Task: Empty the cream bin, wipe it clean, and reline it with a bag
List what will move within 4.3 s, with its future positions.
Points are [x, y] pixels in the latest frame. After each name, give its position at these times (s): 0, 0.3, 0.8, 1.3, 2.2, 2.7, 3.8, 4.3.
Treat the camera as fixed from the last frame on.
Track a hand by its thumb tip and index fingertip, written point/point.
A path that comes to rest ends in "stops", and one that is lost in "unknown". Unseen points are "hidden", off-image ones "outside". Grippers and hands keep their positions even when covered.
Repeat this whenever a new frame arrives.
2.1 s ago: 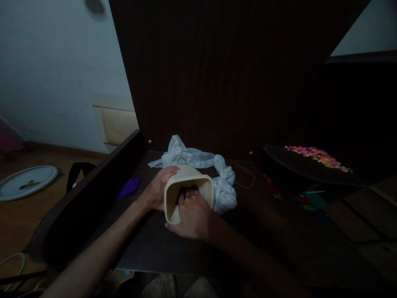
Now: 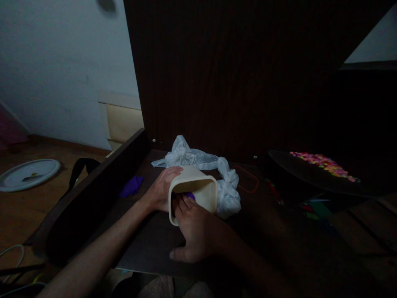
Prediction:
purple wiping cloth: [188, 198] [187, 208] [190, 198] [188, 201] [184, 207] [198, 207] hidden [184, 196]
right hand: [170, 258]/[172, 202] [175, 276]/[174, 213] [163, 248]/[183, 195] [157, 243]/[166, 192] [169, 273]/[169, 210] [180, 267]/[189, 207] [170, 242]/[181, 216] [172, 250]/[168, 201]

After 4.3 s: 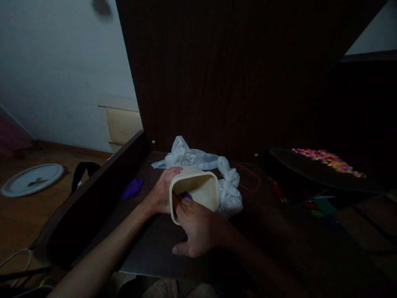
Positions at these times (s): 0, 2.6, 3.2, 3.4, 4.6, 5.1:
cream plastic bin: [194, 191] [184, 186] [191, 194] [193, 195] [190, 196] [191, 199]
purple wiping cloth: [185, 197] [169, 205] [190, 203] [190, 200] [185, 202] [193, 208]
left hand: [185, 206]/[183, 175] [178, 202]/[175, 169] [183, 209]/[182, 171] [184, 212]/[184, 174] stops
right hand: [173, 252]/[168, 203] [160, 235]/[170, 208] [175, 253]/[186, 217] [173, 252]/[185, 207] [164, 248]/[169, 204] [156, 276]/[184, 205]

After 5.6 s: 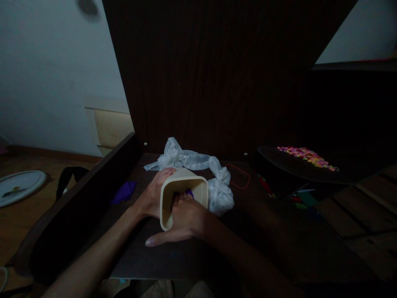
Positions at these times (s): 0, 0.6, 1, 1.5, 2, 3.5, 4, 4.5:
purple wiping cloth: [187, 194] [184, 193] [179, 196] [177, 206] [183, 209] [184, 195] [180, 199] [173, 212]
right hand: [145, 248]/[164, 199] [147, 250]/[165, 196] [151, 244]/[161, 201] [153, 263]/[160, 208] [168, 262]/[172, 211] [166, 246]/[171, 207] [160, 258]/[162, 212] [150, 251]/[158, 209]

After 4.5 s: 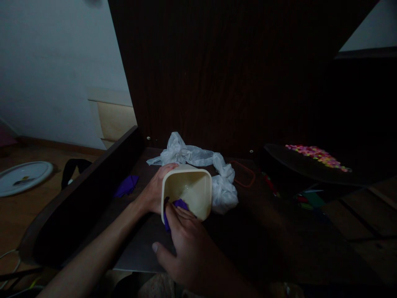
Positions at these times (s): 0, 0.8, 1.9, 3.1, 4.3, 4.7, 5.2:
purple wiping cloth: [175, 209] [175, 185] hidden [173, 209] [170, 204] [191, 203] [183, 201]
right hand: [152, 247]/[160, 205] [164, 198]/[172, 165] unknown

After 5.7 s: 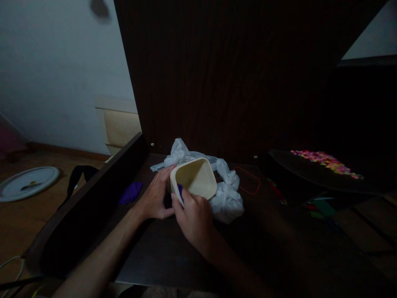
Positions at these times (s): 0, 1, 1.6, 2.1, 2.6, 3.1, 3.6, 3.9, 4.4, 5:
cream plastic bin: [194, 182] [185, 191] [185, 197] [187, 198] [189, 198] [191, 198] [189, 198] [190, 199] stops
purple wiping cloth: [181, 193] [168, 204] [190, 213] [192, 210] [185, 202] [184, 198] [184, 204] [187, 203] [188, 195] [182, 197]
left hand: [178, 202]/[175, 169] [177, 201]/[176, 173] [179, 207]/[178, 175] [181, 213]/[178, 175] [183, 214]/[180, 177] [182, 206]/[181, 177] [182, 212]/[180, 176] [183, 212]/[180, 177] [181, 207]/[179, 178] [182, 210]/[180, 183]
right hand: [175, 197]/[177, 201] [153, 224]/[162, 212] [183, 240]/[187, 213] [165, 266]/[190, 219] [157, 241]/[178, 213] [162, 222]/[175, 198] [180, 225]/[178, 223] [188, 220]/[186, 221] [175, 213]/[177, 216] [170, 220]/[167, 216]

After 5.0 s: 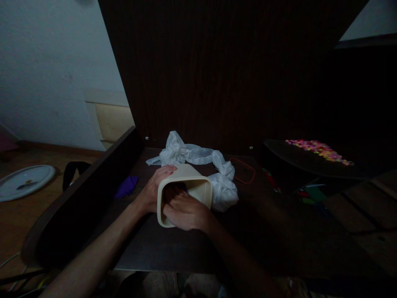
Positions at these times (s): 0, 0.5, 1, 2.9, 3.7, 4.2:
purple wiping cloth: [177, 189] [179, 196] [180, 206] [182, 191] [190, 199] [182, 189]
right hand: [166, 211]/[164, 208] [155, 249]/[162, 202] [166, 238]/[167, 210] [148, 241]/[160, 192] [155, 249]/[178, 199] [146, 234]/[155, 192]

